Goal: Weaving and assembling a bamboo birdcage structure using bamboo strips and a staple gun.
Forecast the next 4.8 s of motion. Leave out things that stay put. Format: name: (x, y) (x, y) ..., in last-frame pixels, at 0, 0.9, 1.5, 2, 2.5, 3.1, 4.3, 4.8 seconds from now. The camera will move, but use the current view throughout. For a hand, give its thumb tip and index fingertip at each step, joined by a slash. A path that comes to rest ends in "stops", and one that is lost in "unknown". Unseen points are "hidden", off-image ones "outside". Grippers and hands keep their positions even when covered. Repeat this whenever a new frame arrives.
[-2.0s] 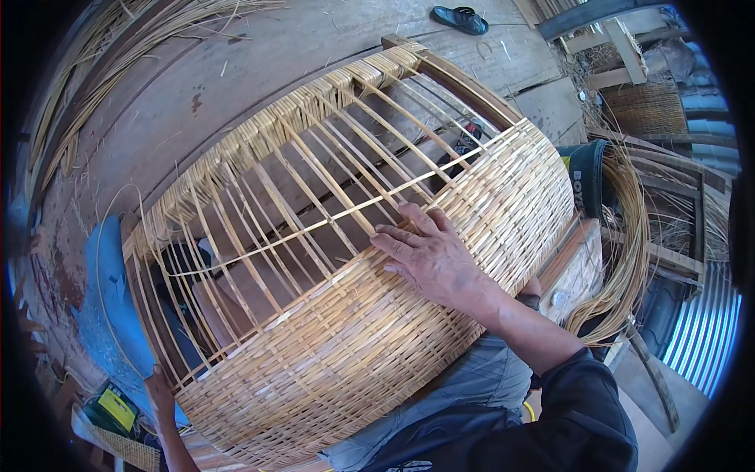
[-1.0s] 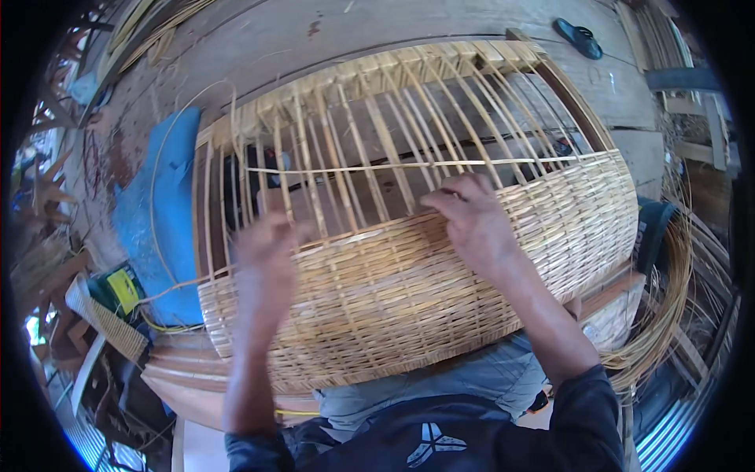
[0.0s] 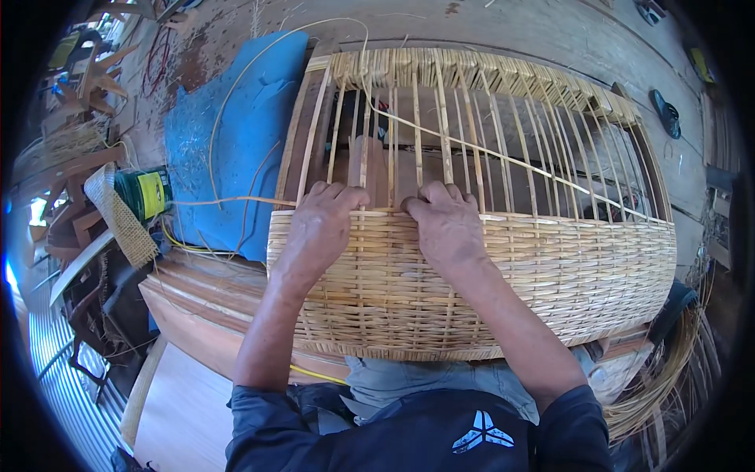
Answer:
long pale bamboo strip: (413, 125) (446, 150) (463, 180) (442, 194) (421, 199) (424, 190) (268, 139) (593, 259)
left hand: (336, 212)/(359, 201) (377, 151)/(362, 151) (435, 195)/(409, 197) (432, 193)/(401, 203) (435, 198)/(405, 209) (433, 196)/(406, 204) (551, 338)/(567, 311) (518, 320)/(509, 318)
right hand: (422, 223)/(409, 210) (624, 222)/(635, 202) (652, 212)/(654, 199) (601, 234)/(608, 218) (553, 231)/(558, 212) (611, 232)/(616, 213) unknown

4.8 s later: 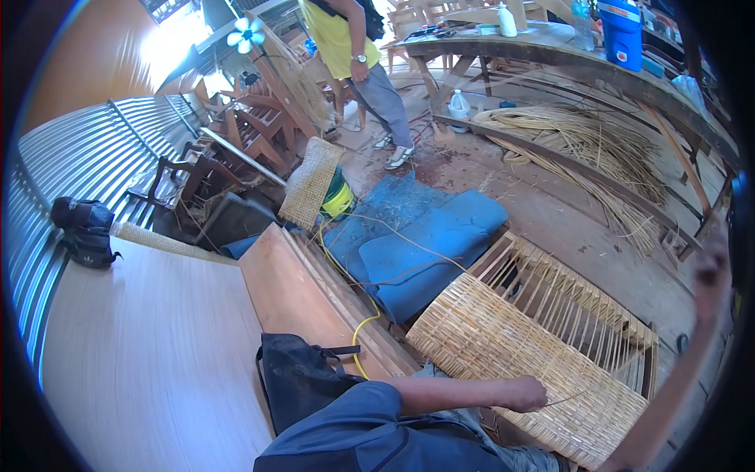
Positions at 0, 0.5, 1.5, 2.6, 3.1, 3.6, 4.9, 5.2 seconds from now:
long pale bamboo strip: (590, 391) (638, 357) (608, 301) (591, 308) (592, 307) (591, 306) (586, 306) (583, 310)
left hand: (534, 407)/(528, 406) (567, 311)/(570, 305) (562, 325)/(558, 319) (542, 315)/(538, 315) (534, 312)/(530, 318) (538, 317)/(532, 320) (542, 315)/(539, 321) (539, 310)/(538, 309)

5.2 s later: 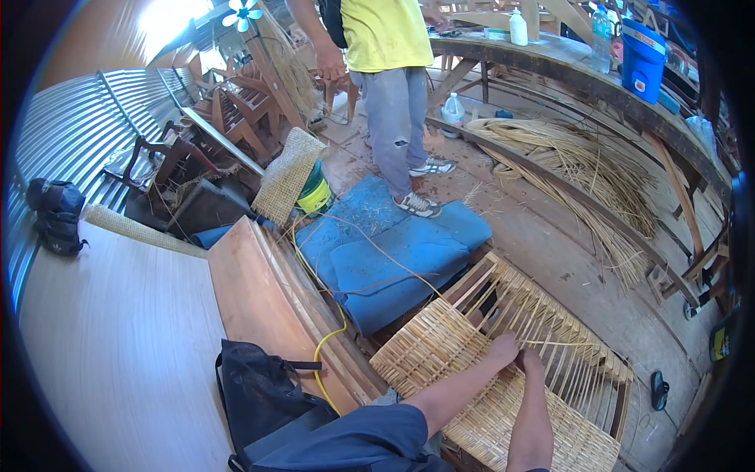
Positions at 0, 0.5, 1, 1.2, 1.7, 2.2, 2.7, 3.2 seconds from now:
long pale bamboo strip: (560, 343) (561, 342) (540, 348) (543, 349) (435, 380) (276, 274) (641, 394) (519, 302)
left hand: (515, 339)/(514, 338) (525, 348)/(528, 355) (513, 324)/(518, 338) (502, 412)/(488, 409) (445, 321)/(459, 339) (154, 107)/(174, 81) (510, 364)/(524, 352) (508, 321)/(512, 318)
right hand: (511, 357)/(517, 358) (525, 347)/(531, 348) (504, 378)/(504, 383) (532, 345)/(512, 360) (409, 464)/(403, 456) (431, 443)/(426, 425) (661, 392)/(662, 380) (521, 376)/(529, 375)

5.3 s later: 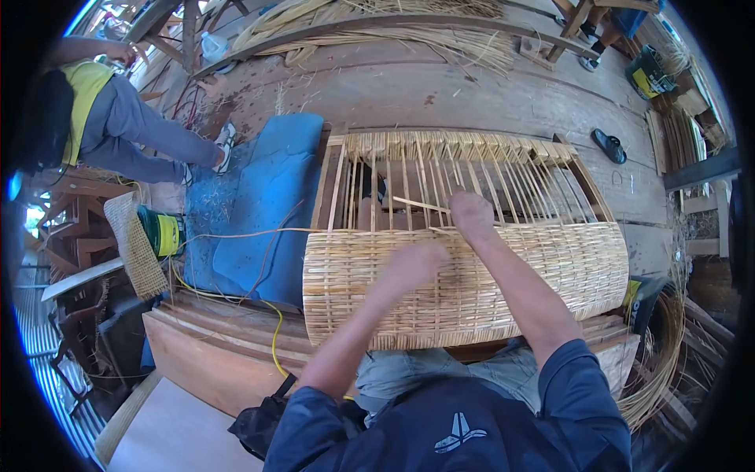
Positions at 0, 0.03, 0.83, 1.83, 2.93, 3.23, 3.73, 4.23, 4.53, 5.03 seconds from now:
long pale bamboo strip: (431, 208) (496, 224) (428, 199) (259, 213) (214, 231) (241, 211) (230, 241) (237, 245) (235, 235) (237, 236)
thin brownish bamboo strip: (254, 234) (254, 234) (254, 234) (254, 234) (254, 234) (254, 234) (254, 234) (241, 247) (232, 256) (234, 256)
left hand: (439, 259)/(438, 257) (421, 242)/(420, 240) (328, 198)/(326, 196) (177, 216)/(174, 215) (292, 215)/(285, 216) (312, 208)/(303, 210) (187, 235)/(180, 242) (308, 229)/(296, 230) (308, 231)/(303, 228) (308, 221)/(298, 228)
right hand: (449, 194)/(453, 202) (452, 195)/(455, 202) (357, 208)/(361, 208) (432, 206)/(442, 191) (466, 205)/(471, 203) (470, 217)/(477, 217) (417, 234)/(420, 226) (405, 240)/(406, 222) (364, 240)/(366, 226) (364, 242)/(365, 235)

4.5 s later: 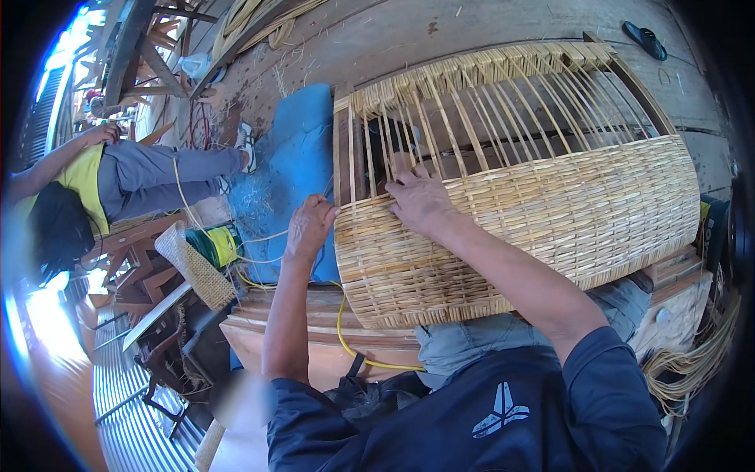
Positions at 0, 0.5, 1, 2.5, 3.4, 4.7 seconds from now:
long pale bamboo strip: (265, 237) (268, 238) (272, 251) (281, 267) stops
thin brownish bamboo strip: (265, 261) (268, 260) hidden (301, 277) stops
left hand: (336, 210)/(331, 208) (333, 200)/(326, 209) (333, 198)/(338, 208) (466, 188)/(441, 163) (465, 244)/(439, 216) (464, 238)/(443, 215)
right hand: (395, 206)/(395, 189) (395, 208)/(396, 199) (400, 208)/(397, 192) (492, 180)/(497, 152) unknown

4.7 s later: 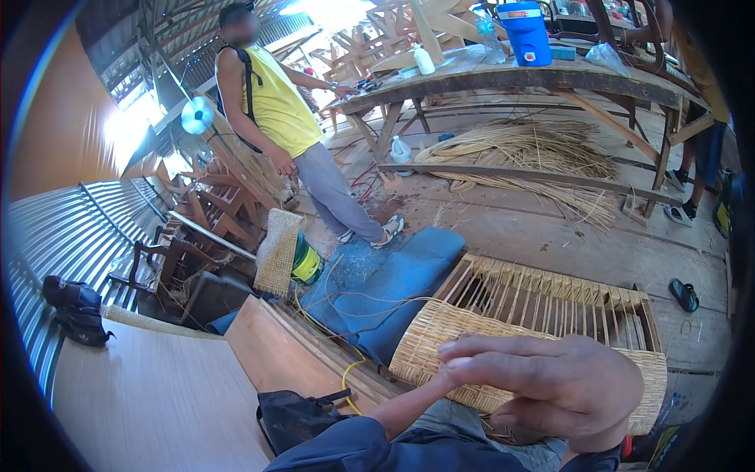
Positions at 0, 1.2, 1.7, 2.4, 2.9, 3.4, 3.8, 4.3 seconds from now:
wooden frame with woven bamboo panel: (533, 336) (533, 336) (533, 336) (536, 339) (543, 341) (540, 342) (534, 336) (554, 288)
left hand: (483, 363)/(481, 341) (484, 361)/(482, 338) (482, 361)/(480, 339) (403, 332)/(403, 332) (403, 332)/(413, 345) (383, 337)/(390, 348) (360, 346)/(353, 343) (396, 275)/(378, 234)
right hand: (496, 434)/(460, 356) (578, 406)/(632, 370) (545, 351)/(548, 309) (590, 390)/(607, 382) (584, 390)/(605, 383) (519, 428)/(542, 401) (524, 423)/(538, 398) (531, 397)/(565, 374)

